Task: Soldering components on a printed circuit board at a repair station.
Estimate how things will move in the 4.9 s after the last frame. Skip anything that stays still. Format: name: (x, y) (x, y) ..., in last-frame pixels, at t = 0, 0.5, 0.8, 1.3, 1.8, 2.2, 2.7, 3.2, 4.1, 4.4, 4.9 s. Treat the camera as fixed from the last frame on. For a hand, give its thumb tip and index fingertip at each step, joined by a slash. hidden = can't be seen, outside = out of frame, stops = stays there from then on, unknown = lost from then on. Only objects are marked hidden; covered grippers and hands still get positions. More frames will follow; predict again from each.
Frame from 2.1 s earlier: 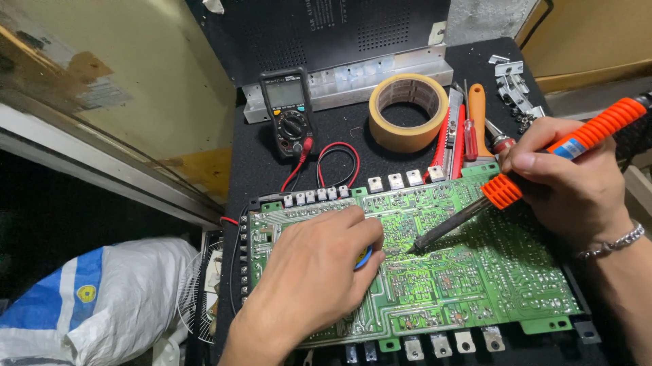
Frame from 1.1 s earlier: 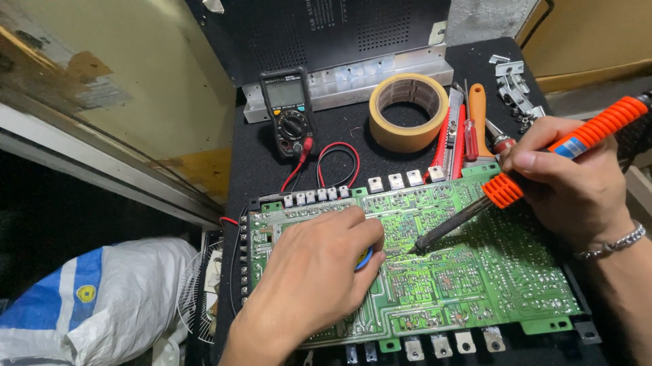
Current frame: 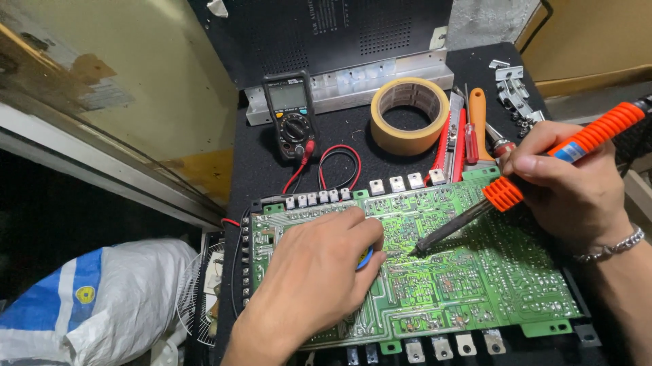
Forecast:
right hand: (516, 162)/(518, 166) (533, 156)/(531, 166) (530, 159)/(529, 168) (525, 162)/(525, 176) (524, 163)/(525, 176) (524, 162)/(523, 177) (523, 162)/(524, 176) (523, 163)/(524, 176) (525, 158)/(518, 165) (525, 161)/(519, 165) (517, 162)/(517, 171)

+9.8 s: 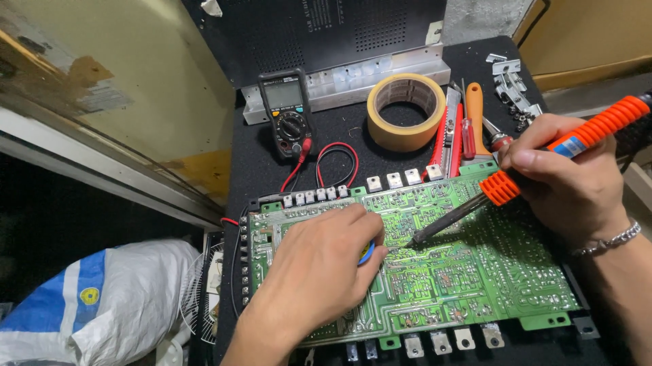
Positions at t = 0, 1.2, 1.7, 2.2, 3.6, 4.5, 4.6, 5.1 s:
orange soldering iron: (523, 174) (534, 165) (553, 147) (561, 147) (542, 153) (560, 142) (562, 143) outside
blue and yellow solder wire spool: (364, 252) (356, 249) (352, 250) (346, 239) (456, 230) (419, 216) (403, 215) (412, 260)
left hand: (383, 250)/(368, 244) (371, 248)/(363, 243) (372, 242)/(361, 240) (364, 234)/(356, 232) (496, 223)/(480, 221) (468, 215)/(417, 200) (451, 211)/(400, 204) (444, 248)/(417, 254)
right hand: (517, 155)/(513, 164) (532, 142)/(530, 165) (548, 135)/(561, 124) (569, 127)/(559, 133) (504, 186)/(521, 147) (532, 157)/(555, 145) (531, 159)/(553, 143) outside

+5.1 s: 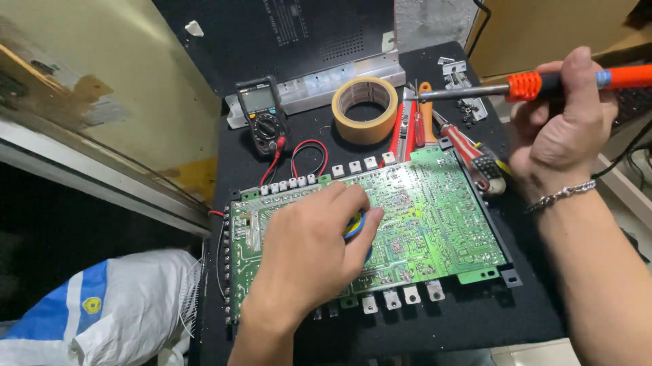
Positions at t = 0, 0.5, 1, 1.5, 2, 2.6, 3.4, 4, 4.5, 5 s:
orange soldering iron: (550, 83) (528, 112) (503, 129) (489, 139) (485, 142) stops
blue and yellow solder wire spool: (354, 225) (364, 245) (363, 251) (367, 253) (366, 252) (364, 252) (362, 251) (364, 251) (362, 251) (368, 253)
left hand: (379, 213)/(359, 221) (376, 236)/(363, 240) (378, 241)/(363, 243) stops
right hand: (579, 53)/(554, 79) (531, 78)/(533, 92) (494, 102)/(497, 113) (474, 113)/(480, 130) (470, 117)/(479, 132) (466, 119)/(475, 135) (467, 119)/(475, 135) (468, 119)/(477, 136) (473, 115)/(481, 132) (467, 119)/(476, 136)

